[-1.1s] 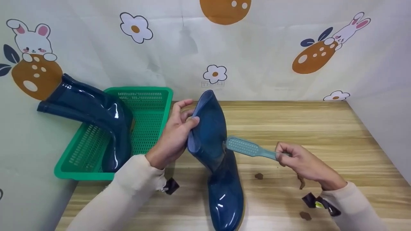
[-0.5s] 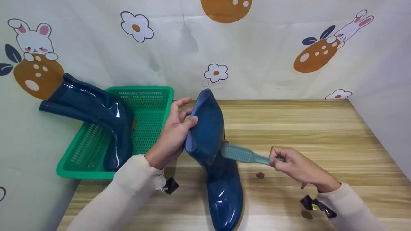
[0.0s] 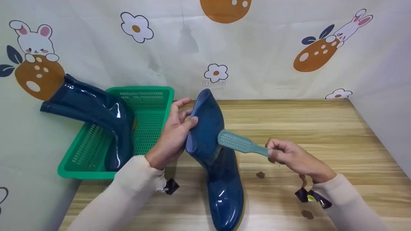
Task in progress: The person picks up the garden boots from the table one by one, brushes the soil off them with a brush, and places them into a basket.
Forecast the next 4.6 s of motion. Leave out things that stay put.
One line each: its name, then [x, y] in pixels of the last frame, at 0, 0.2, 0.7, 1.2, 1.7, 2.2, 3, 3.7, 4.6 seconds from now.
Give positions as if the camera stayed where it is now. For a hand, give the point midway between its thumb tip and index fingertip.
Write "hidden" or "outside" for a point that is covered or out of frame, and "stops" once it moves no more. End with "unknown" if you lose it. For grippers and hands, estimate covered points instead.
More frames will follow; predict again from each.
dark blue rubber boot: [217, 160] [215, 160] [215, 160] [219, 161] [218, 162] [217, 163] [214, 163] [211, 160] [202, 141]
teal scrubbing brush: [248, 146] [247, 157] [250, 147] [252, 146] [255, 150] [258, 150] [274, 153] [289, 158] [292, 157]
left hand: [190, 110] [189, 110] [190, 114] [189, 116] [187, 122] [184, 123] [178, 123] [183, 120] [170, 101]
right hand: [268, 159] [266, 164] [268, 160] [269, 160] [269, 163] [273, 162] [294, 162] [305, 167] [308, 166]

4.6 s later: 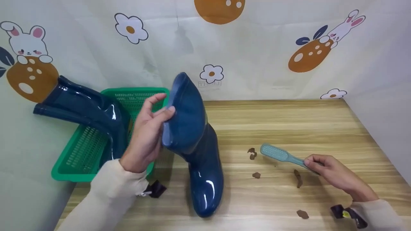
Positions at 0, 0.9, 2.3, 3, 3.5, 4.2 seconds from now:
dark blue rubber boot: [196, 142] [135, 105] [130, 109] [146, 121] [155, 124] [155, 124]
teal scrubbing brush: [287, 157] [292, 160] [296, 160] [301, 160] [301, 161] [302, 156]
left hand: [164, 102] [78, 52] [96, 64] [140, 86] [153, 99] [172, 127]
right hand: [304, 166] [308, 170] [314, 172] [319, 173] [318, 172] [315, 166]

